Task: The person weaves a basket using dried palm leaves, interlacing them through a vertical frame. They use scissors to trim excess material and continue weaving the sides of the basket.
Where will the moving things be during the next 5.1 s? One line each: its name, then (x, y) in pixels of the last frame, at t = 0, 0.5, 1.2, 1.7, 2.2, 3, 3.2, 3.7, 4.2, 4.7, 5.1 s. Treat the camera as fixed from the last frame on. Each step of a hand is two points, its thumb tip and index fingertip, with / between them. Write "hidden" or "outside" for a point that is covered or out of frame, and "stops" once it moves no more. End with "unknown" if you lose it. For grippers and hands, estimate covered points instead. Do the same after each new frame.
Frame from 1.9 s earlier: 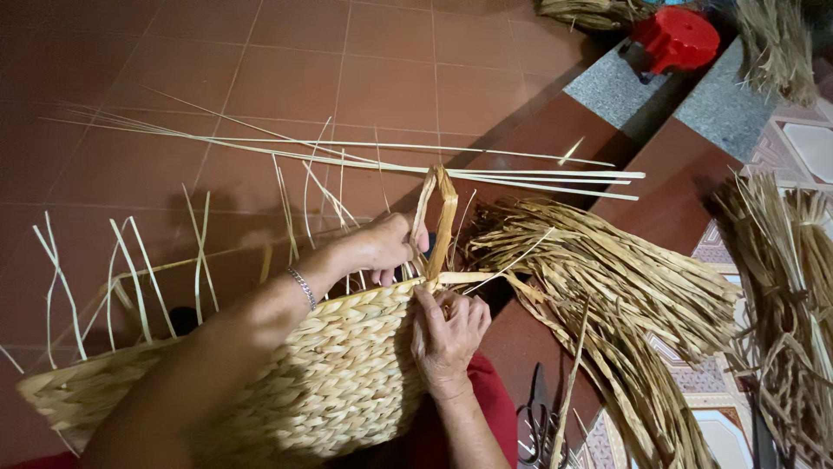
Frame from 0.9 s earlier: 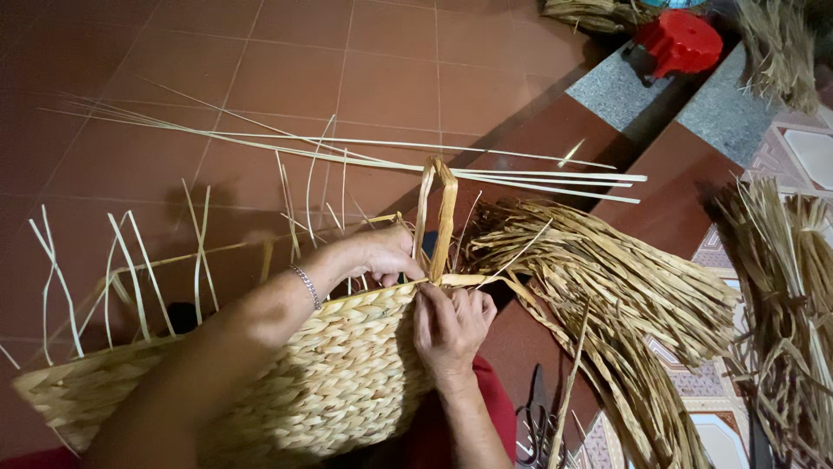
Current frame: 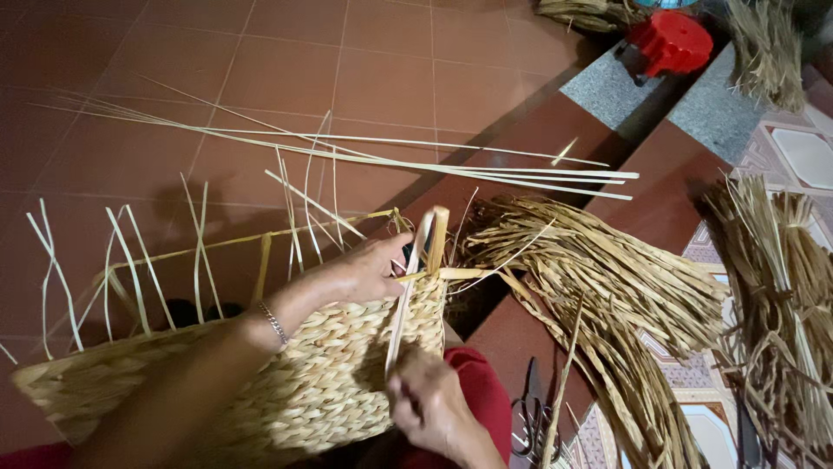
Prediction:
long dried palm leaf strip: (411, 274) (397, 373) (414, 371) (409, 372) (411, 364) (464, 329) (445, 243) (398, 193) (395, 220) (390, 233) (396, 251)
short dried palm leaf strip: (469, 272) (469, 272) (469, 272) (469, 272) (487, 262) (537, 294) (470, 280) hidden hidden hidden hidden
left hand: (404, 295)/(410, 242) (406, 286)/(412, 261) (416, 273)/(412, 282) (422, 270)/(411, 280) (400, 267)/(406, 262) (408, 246)/(415, 256) (405, 215)/(411, 239) (387, 175)/(402, 194) (413, 258)/(404, 258) (385, 272)/(404, 266) (391, 253)/(388, 258)
right hand: (410, 394)/(403, 397) (401, 437)/(403, 421) (420, 345)/(421, 365) (460, 312)/(449, 314) (455, 277)/(451, 276) (529, 303)/(526, 290) (481, 300)/(477, 289) (440, 302)/(438, 282) (431, 312)/(425, 279) (425, 288)/(434, 275) (419, 295)/(429, 282)

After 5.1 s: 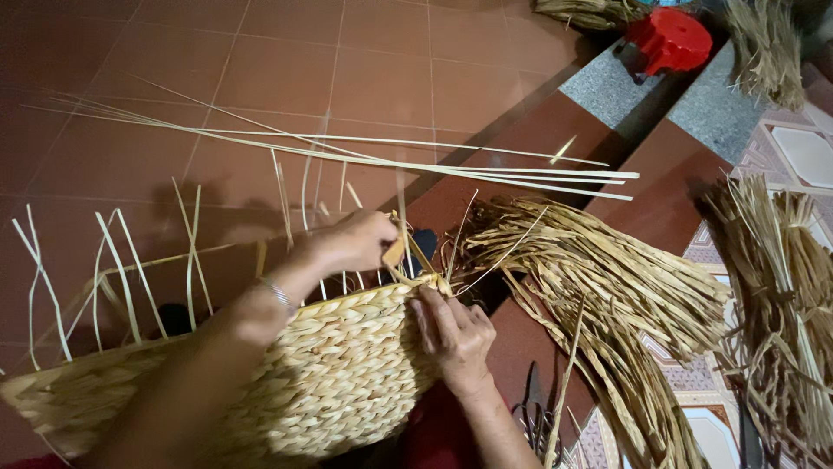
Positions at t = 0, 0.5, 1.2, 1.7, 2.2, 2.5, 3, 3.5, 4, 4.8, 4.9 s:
long dried palm leaf strip: (394, 253) (412, 262) (405, 260) (401, 260) (394, 265) (378, 271) (388, 274) (388, 266) (374, 277) (396, 268) (401, 254)
left hand: (389, 255)/(386, 260) (414, 287)/(426, 276) (410, 288)/(428, 280) (417, 282)/(428, 277) (392, 273)/(387, 268) (354, 244)/(353, 242) (394, 274)/(404, 276) (390, 273)/(397, 272) (366, 268)/(367, 267) (390, 250)/(394, 261) (385, 222)/(386, 231)
right hand: (418, 298)/(428, 285) (430, 293)/(432, 291) (431, 296)/(441, 295) (428, 294)/(432, 293) (464, 308)/(466, 298) (433, 299)/(438, 274) (438, 299)/(437, 273) (434, 298)/(436, 273) (431, 294)/(434, 268) (421, 295)/(421, 267) (422, 294)/(423, 269)

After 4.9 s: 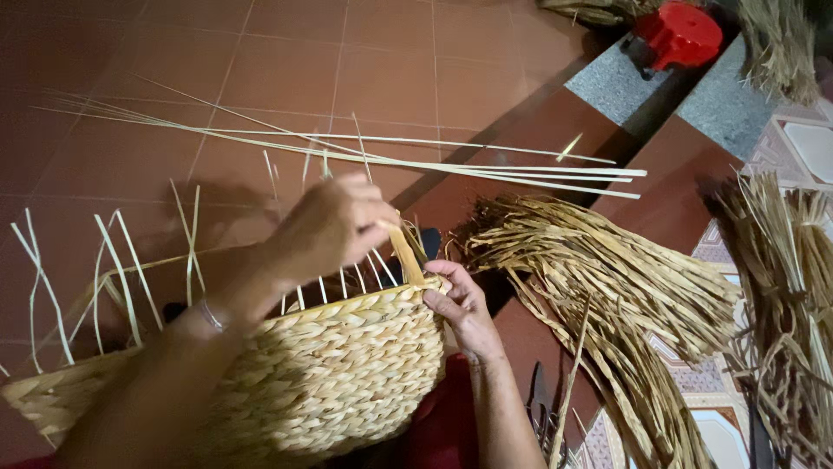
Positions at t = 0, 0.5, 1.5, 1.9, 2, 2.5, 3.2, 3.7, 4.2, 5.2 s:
long dried palm leaf strip: (405, 254) (422, 137) (412, 257) (411, 258) (405, 251) (405, 238) (400, 181) (418, 184) stops
left hand: (388, 222)/(389, 231) (395, 199)/(390, 181) (419, 258)/(418, 254) (398, 249)/(437, 237) (391, 260)/(423, 236) (400, 236)/(408, 233) (392, 130)/(389, 128) (399, 204)/(409, 192) (404, 276)/(415, 260) (407, 286)/(418, 264)
right hand: (426, 294)/(427, 268) (422, 271)/(422, 270) (423, 262)/(427, 247) (414, 269)/(415, 263) (415, 263)/(416, 264) (424, 270)/(425, 264) (451, 292)/(463, 280) (420, 318)/(422, 307) (412, 315)/(411, 290) (406, 296)/(421, 289)

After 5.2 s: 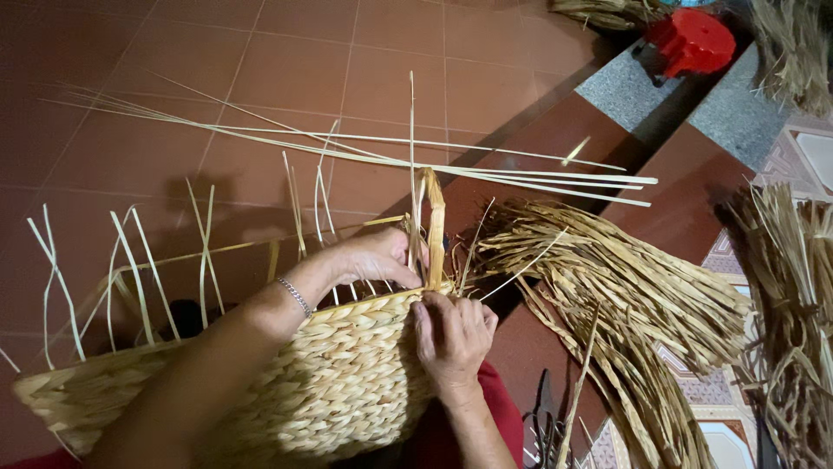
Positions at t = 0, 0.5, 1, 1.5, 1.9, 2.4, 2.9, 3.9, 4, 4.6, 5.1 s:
woven basket with upright spokes: (297, 374) (296, 371) (298, 372) (298, 382) (296, 389) (296, 387) (298, 378) (279, 380) (277, 380) (283, 382) (285, 382)
long dried palm leaf strip: (432, 189) (427, 271) (402, 368) (394, 364) (384, 381) (394, 381) (455, 333) (397, 166) (395, 166) (419, 218) (421, 217)
left hand: (416, 290)/(428, 267) (420, 262)/(422, 259) (416, 286)/(428, 273) (421, 271)/(413, 274) (426, 275)/(416, 288) (402, 284)/(402, 257) (387, 249)/(395, 249) (389, 152)/(397, 144) (394, 150)/(395, 143) (405, 257)/(392, 244) (414, 267)/(389, 253)
right hand: (417, 300)/(432, 294) (412, 373)/(404, 370) (382, 447)/(382, 440) (402, 329)/(405, 347) (388, 353)/(392, 375) (399, 359)/(403, 378) (440, 293)/(452, 274) (430, 287)/(439, 273) (428, 295)/(437, 282) (407, 330)/(408, 300) (408, 325)/(409, 298)

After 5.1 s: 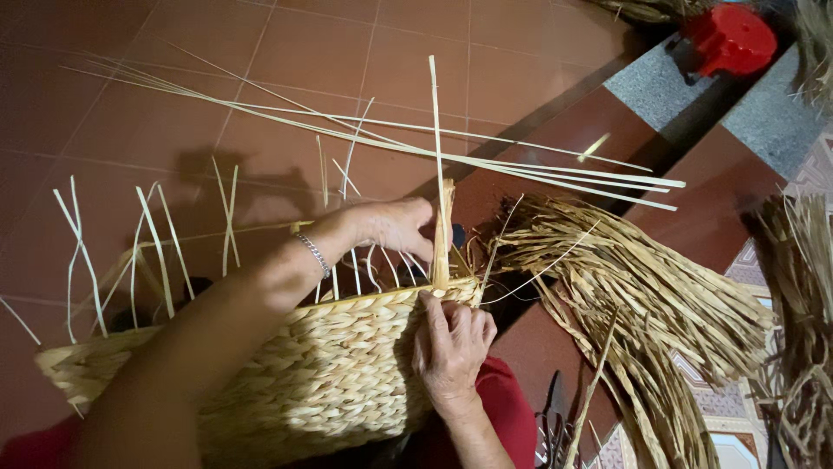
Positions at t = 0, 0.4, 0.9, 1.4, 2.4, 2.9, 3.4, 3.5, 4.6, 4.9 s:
long dried palm leaf strip: (444, 208) (445, 198) (444, 199) (444, 199) (442, 201) (443, 198) (441, 213) (436, 234) (413, 335) (410, 332)
left hand: (433, 259)/(408, 242) (416, 204)/(430, 210) (425, 249)/(429, 249) (422, 277)/(431, 268) (421, 282)/(423, 271) (423, 282)/(422, 262) (424, 267)/(427, 254) (416, 270)/(426, 254) (372, 273)/(375, 271) (386, 254)/(391, 249)
right hand: (426, 318)/(429, 291) (425, 323)/(430, 291) (427, 324)/(430, 291) (426, 323)/(426, 291) (424, 324)/(426, 292) (419, 294)/(430, 294) (429, 311)/(427, 321) (429, 332)/(428, 340) (420, 423)/(413, 418) (406, 448)/(398, 426)

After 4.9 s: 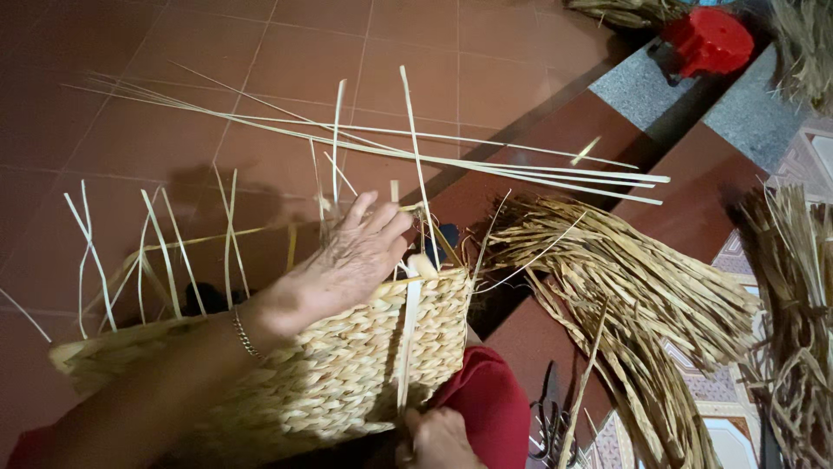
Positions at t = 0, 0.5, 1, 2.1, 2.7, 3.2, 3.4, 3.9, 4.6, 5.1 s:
long dried palm leaf strip: (409, 332) (398, 344) (415, 368) (400, 348) (398, 356) (425, 331) (406, 345) (402, 196) (395, 174) (425, 231)
left hand: (381, 254)/(387, 249) (400, 266)/(395, 259) (406, 278)/(397, 283) (422, 268)/(417, 262) (425, 264)/(416, 266) (412, 283)/(423, 267) (422, 268)/(422, 260) (410, 234)/(403, 230) (376, 233)/(401, 203) (443, 198)/(438, 193)
right hand: (408, 446)/(400, 425) (393, 397)/(397, 366) (415, 325)/(417, 348) (403, 309)/(409, 326) (405, 324)/(406, 332) (438, 300)/(419, 302) (447, 272)/(459, 249) (437, 265)/(437, 263) (422, 268)/(432, 265) (425, 271)/(434, 267)

